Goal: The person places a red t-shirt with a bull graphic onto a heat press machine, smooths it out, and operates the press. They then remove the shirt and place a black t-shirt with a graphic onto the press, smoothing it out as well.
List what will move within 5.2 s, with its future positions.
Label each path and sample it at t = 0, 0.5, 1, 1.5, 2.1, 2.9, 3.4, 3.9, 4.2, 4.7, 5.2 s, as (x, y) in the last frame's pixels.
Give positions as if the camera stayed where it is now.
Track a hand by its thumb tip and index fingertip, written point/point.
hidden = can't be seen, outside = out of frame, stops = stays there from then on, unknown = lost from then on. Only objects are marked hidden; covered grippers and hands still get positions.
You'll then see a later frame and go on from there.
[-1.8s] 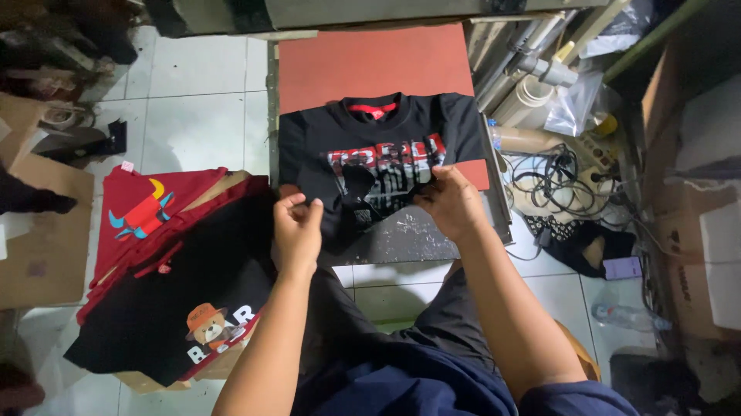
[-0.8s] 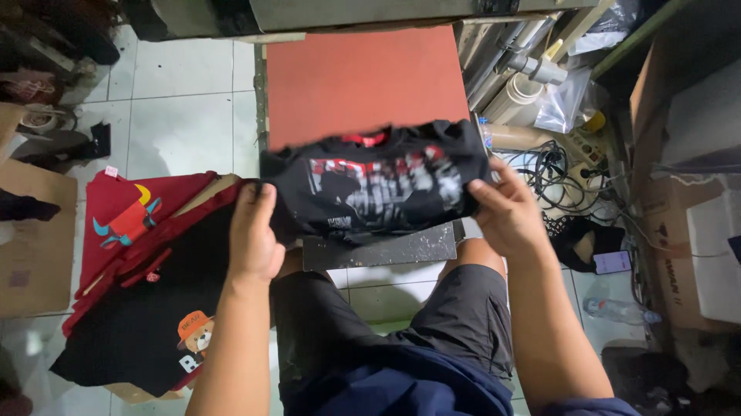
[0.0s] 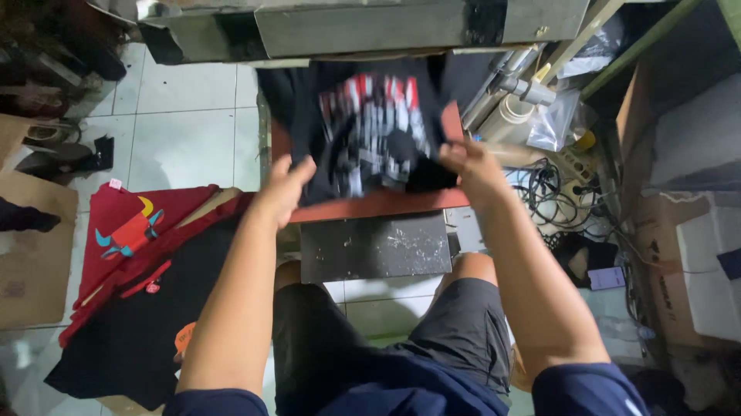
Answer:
black t-shirt with red and white graphic: (370, 129) (371, 157) (369, 170) (369, 177) (369, 177) (369, 177) (369, 177) (376, 219) (375, 216) (383, 235) (378, 149)
heat press sliding platen with red pad: (366, 129) (366, 129) (366, 129) (366, 129) (368, 144) (370, 169) (371, 179) (372, 170) stops
left hand: (316, 155)/(300, 153) (318, 202)/(307, 189) (307, 216)/(289, 210) (293, 214)/(271, 210) (292, 214)/(276, 215) (292, 246)/(283, 249) (294, 265)/(283, 268) (301, 244)/(288, 244) (296, 234)/(288, 237) (262, 233)/(267, 231) (241, 142)/(256, 148)
right hand: (441, 154)/(446, 136) (440, 194)/(458, 164) (447, 211)/(463, 188) (458, 197)/(469, 197) (455, 198)/(467, 200) (466, 231)/(476, 233) (467, 250)/(478, 255) (457, 233)/(466, 235) (457, 221)/(461, 219) (505, 208)/(512, 196) (506, 137)/(528, 93)

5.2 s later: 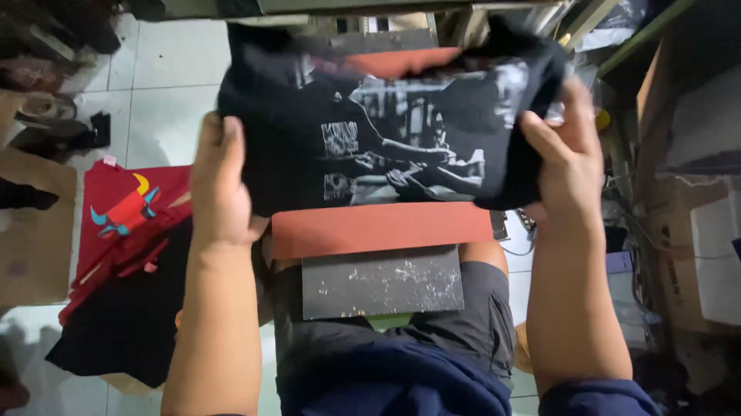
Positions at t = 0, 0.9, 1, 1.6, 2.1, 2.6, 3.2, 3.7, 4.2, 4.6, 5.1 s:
black t-shirt with red and white graphic: (382, 129) (376, 168) stops
left hand: (230, 119)/(248, 127) (302, 228)/(285, 199) (311, 233)/(289, 194) (302, 247)/(291, 225) (301, 252)/(288, 239) (366, 201)/(350, 168) (362, 223)/(339, 186) (367, 209)/(355, 175) (363, 203)/(337, 171) (351, 223)/(325, 195) (349, 225)/(332, 196)
right hand: (524, 116)/(550, 66) (460, 225)/(477, 190) (464, 221)/(477, 190) (461, 247)/(473, 218) (466, 254)/(480, 223) (395, 201)/(408, 167) (407, 193)/(424, 160) (417, 188)/(429, 156) (399, 200)/(410, 167) (414, 216)/(426, 190) (414, 225)/(421, 193)

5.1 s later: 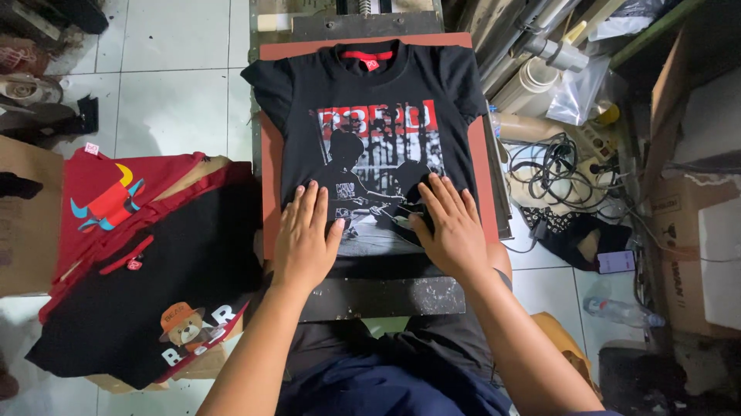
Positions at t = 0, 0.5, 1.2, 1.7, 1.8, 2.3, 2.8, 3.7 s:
black t-shirt with red and white graphic: (375, 159) (376, 163) (376, 163) (376, 163) (376, 163) (375, 166) (373, 165) (387, 206)
left hand: (342, 221)/(326, 189) (341, 223)/(325, 191) (341, 223)/(328, 192) (328, 235)/(312, 209) (309, 234)/(292, 215) (287, 220)/(279, 217) (299, 187)/(284, 190) (242, 194)/(253, 168)
right hand: (412, 222)/(421, 187) (410, 222)/(420, 188) (409, 220)/(417, 188) (428, 220)/(432, 203) (450, 222)/(461, 202) (474, 209)/(479, 208) (453, 174)/(456, 177) (514, 166)/(526, 122)

